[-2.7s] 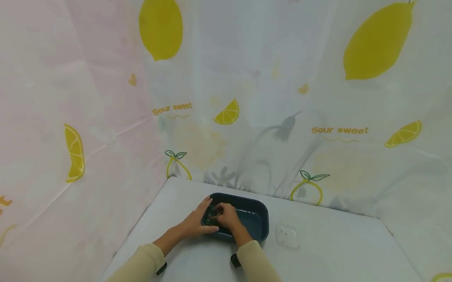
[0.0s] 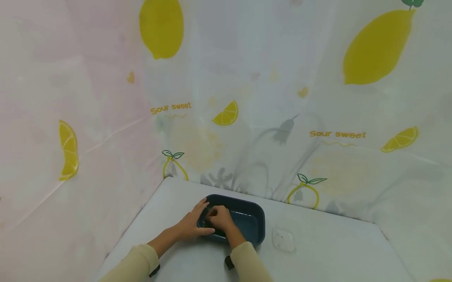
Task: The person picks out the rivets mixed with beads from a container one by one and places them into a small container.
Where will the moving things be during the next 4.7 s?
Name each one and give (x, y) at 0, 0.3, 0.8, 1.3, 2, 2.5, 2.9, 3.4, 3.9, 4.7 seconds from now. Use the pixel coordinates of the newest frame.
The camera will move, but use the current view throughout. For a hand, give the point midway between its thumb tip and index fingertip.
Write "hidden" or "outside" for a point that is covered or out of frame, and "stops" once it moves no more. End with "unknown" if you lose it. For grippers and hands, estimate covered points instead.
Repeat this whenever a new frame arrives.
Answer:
small metal rivet: hidden hidden (208, 216) (214, 216) (236, 208) (252, 204) (261, 209) (274, 214) (285, 218) (288, 222)
right hand: (204, 219) (203, 219) (204, 216) (210, 213) (232, 207) (249, 205) (258, 209) (271, 213) (282, 219) (285, 222)

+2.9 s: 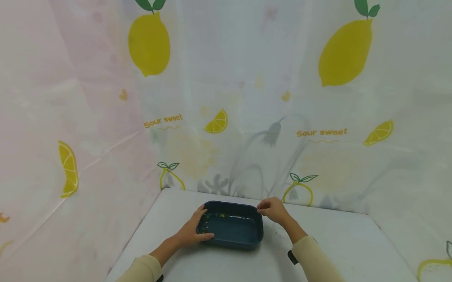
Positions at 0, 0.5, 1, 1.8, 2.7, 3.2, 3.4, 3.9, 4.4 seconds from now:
small metal rivet: (257, 210) (270, 213) (280, 216) (284, 221) stops
right hand: (254, 211) (267, 213) (278, 218) (281, 220) (281, 220) (280, 221) stops

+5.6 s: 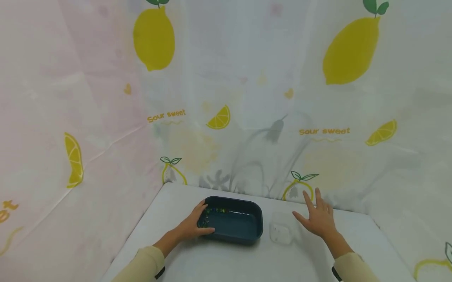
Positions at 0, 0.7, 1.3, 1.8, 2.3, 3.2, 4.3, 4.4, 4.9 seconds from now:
right hand: (297, 203) (254, 197) (231, 207) (221, 211) (213, 210) (205, 212) (201, 221) stops

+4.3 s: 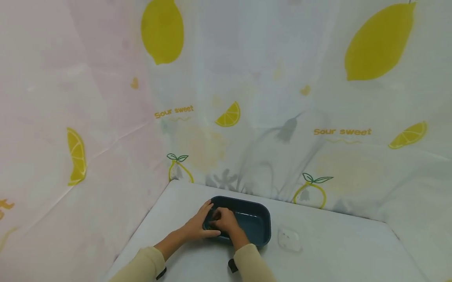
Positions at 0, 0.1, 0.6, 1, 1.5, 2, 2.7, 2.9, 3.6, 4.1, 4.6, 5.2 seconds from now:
small metal rivet: hidden hidden hidden hidden hidden (214, 217) (214, 214) (215, 211) (233, 206) (253, 207) (279, 207) (293, 214)
right hand: (207, 222) (206, 221) (205, 223) (207, 222) (207, 219) (208, 217) (210, 215) (212, 213) (229, 206) (250, 206) (276, 208) (290, 217)

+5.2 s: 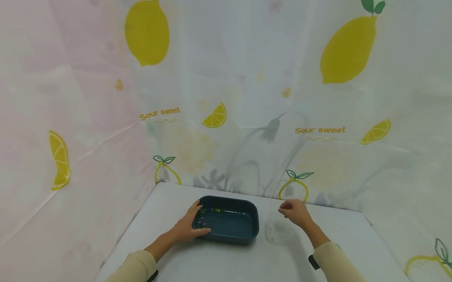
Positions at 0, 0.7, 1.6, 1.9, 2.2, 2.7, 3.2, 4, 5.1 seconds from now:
small metal rivet: (278, 209) (277, 216) (276, 218) (275, 218) (275, 218) (275, 219) (272, 224) hidden hidden
right hand: (276, 211) (275, 217) (274, 220) (274, 219) (273, 219) (273, 220) (275, 219) (255, 197) (232, 207)

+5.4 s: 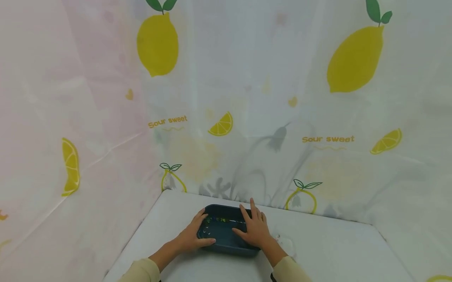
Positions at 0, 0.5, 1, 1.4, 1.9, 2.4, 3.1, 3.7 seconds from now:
right hand: (233, 218) (222, 220) (209, 221) (207, 222) (206, 225) (203, 231) (204, 230) (206, 229)

